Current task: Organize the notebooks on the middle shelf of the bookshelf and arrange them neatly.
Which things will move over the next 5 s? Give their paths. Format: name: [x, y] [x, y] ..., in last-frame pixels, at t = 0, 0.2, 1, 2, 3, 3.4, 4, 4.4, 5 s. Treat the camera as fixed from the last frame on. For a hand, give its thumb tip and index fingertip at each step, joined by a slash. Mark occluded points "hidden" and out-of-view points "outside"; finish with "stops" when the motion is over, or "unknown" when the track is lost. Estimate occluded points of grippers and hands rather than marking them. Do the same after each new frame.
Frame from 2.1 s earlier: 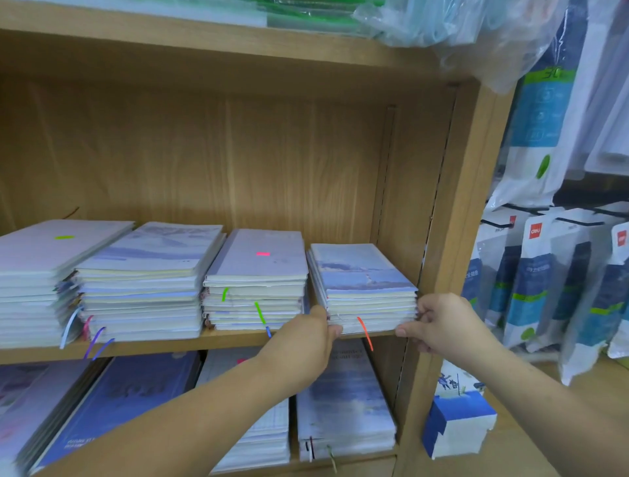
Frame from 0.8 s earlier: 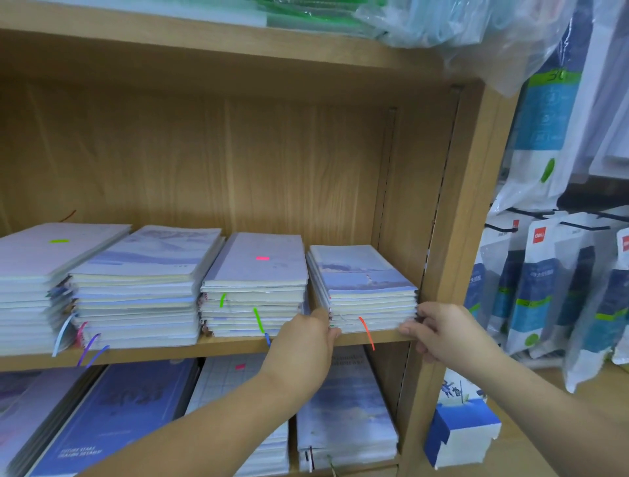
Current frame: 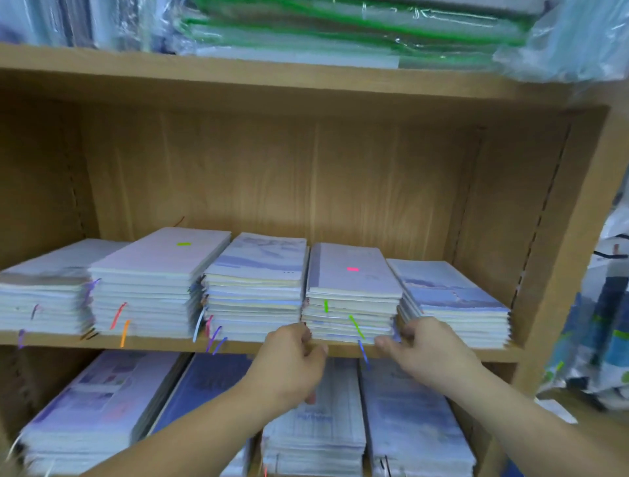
notebook stack with pink sticker: [352, 288] [351, 289] [361, 298] stops
left hand: [320, 342]/[313, 350] [324, 356]/[329, 350] [320, 369]/[313, 349] [316, 340]/[309, 354] [317, 339]/[319, 346] [319, 330]/[305, 351] [323, 323]/[310, 341] [322, 324]/[310, 345] [324, 337]/[301, 343]
right hand: [376, 335]/[413, 354] [378, 338]/[408, 354] [393, 354]/[419, 366] [379, 348]/[402, 360] [390, 341]/[393, 350] [389, 336]/[403, 357] [392, 330]/[401, 344] [389, 328]/[397, 343] [389, 339]/[416, 357]

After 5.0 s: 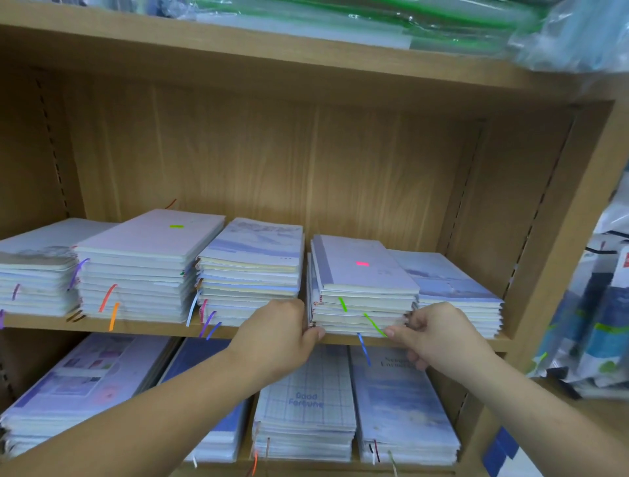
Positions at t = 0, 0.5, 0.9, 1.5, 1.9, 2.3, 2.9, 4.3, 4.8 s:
left hand: [321, 323]/[297, 330] [324, 321]/[305, 330] [330, 305]/[309, 309] [331, 281]/[307, 302] [330, 276]/[308, 300] [325, 281]/[305, 303] [325, 300]/[315, 309] [317, 280]/[302, 307] [320, 285]/[313, 283]
right hand: [385, 327]/[410, 345] [382, 326]/[412, 342] [377, 308]/[405, 316] [384, 286]/[409, 310] [383, 287]/[409, 308] [383, 295]/[411, 315] [378, 309]/[413, 316] [389, 280]/[406, 309] [381, 288]/[394, 260]

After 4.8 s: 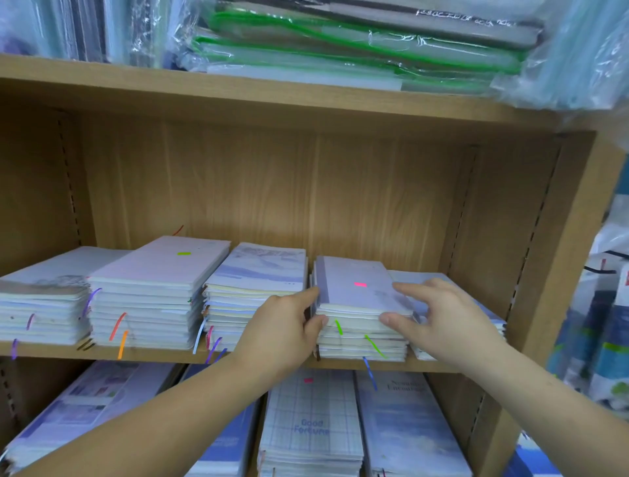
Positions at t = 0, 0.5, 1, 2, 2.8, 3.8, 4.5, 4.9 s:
left hand: [324, 310]/[317, 308] [321, 312]/[317, 315] [318, 316]/[300, 333] [310, 315]/[307, 331] [327, 346]/[310, 351] [305, 345]/[290, 353] [222, 336]/[209, 345] [218, 339]/[209, 345]
right hand: [383, 312]/[395, 284] [383, 315]/[386, 301] [386, 323]/[390, 299] [392, 319]/[387, 300] [382, 348]/[399, 351] [385, 316]/[424, 329] [275, 347]/[297, 352] [279, 348]/[305, 368]

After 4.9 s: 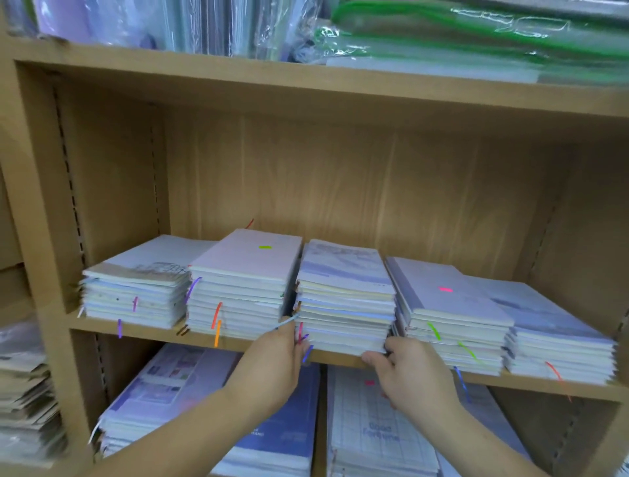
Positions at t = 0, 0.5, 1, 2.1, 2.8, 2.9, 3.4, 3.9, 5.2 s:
left hand: [304, 335]/[296, 340] [309, 318]/[287, 334] [311, 325]/[294, 328] [309, 298]/[301, 314] [305, 300]/[301, 308] [304, 300]/[300, 310] [393, 331]/[386, 335] [408, 354]/[408, 357] [419, 319]/[408, 337]
right hand: [365, 349]/[394, 373] [363, 327]/[394, 362] [366, 332]/[397, 356] [377, 274]/[387, 305] [367, 315]/[383, 318] [368, 313]/[381, 319] [472, 310]/[502, 331] [474, 372]/[505, 378] [494, 303]/[500, 336]

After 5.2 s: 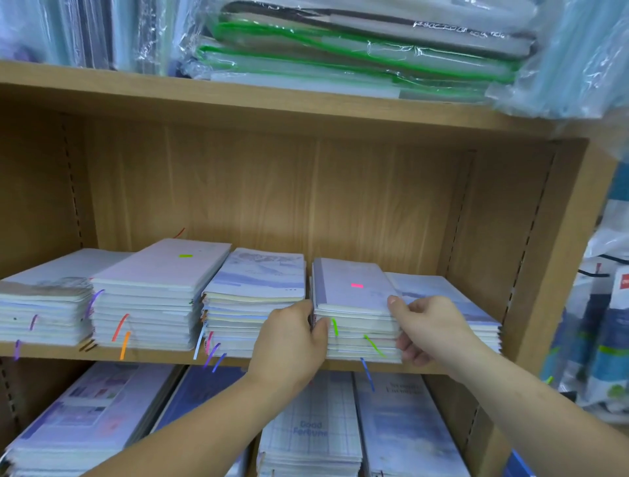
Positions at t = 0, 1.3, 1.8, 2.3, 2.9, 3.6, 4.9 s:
left hand: [324, 316]/[312, 334] [317, 305]/[318, 314] [313, 312]/[323, 308] [315, 340]/[308, 359] [163, 369]/[171, 374] [101, 335]/[86, 341] [79, 316]/[76, 309]
right hand: [391, 296]/[399, 326] [396, 319]/[395, 303] [400, 320]/[400, 304] [390, 352]/[422, 368] [205, 341]/[239, 357] [173, 344]/[181, 361] [143, 320]/[173, 332]

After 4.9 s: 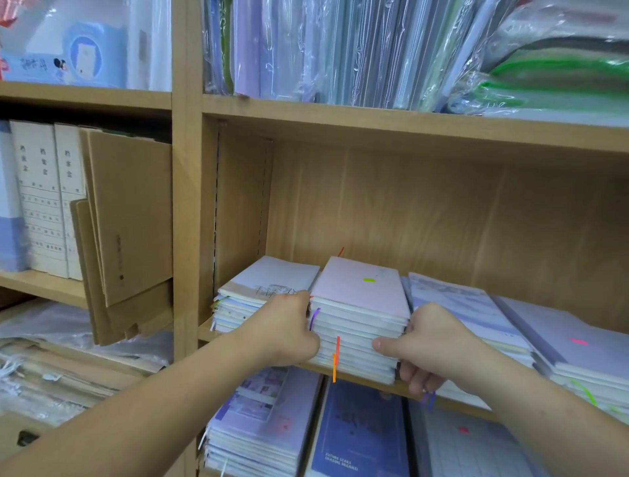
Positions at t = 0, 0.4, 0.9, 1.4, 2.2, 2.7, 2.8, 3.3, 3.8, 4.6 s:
short notebook stack with grey and tan cover: [260, 292] [260, 292] [268, 299] stops
left hand: [308, 328]/[305, 321] [281, 322]/[284, 311] [212, 330]/[211, 334] [222, 334]/[221, 333] [218, 291]/[221, 301] [220, 299]/[217, 300] [217, 293]/[211, 309] [210, 301]/[198, 313] [218, 297]/[208, 297] [202, 451]/[194, 455]
right hand: [376, 346]/[401, 363] [376, 352]/[405, 372] [274, 350]/[287, 372] [261, 354]/[279, 368] [276, 310]/[280, 332] [272, 315]/[282, 336] [272, 311]/[282, 334] [277, 313]/[286, 334] [280, 314]/[289, 325] outside

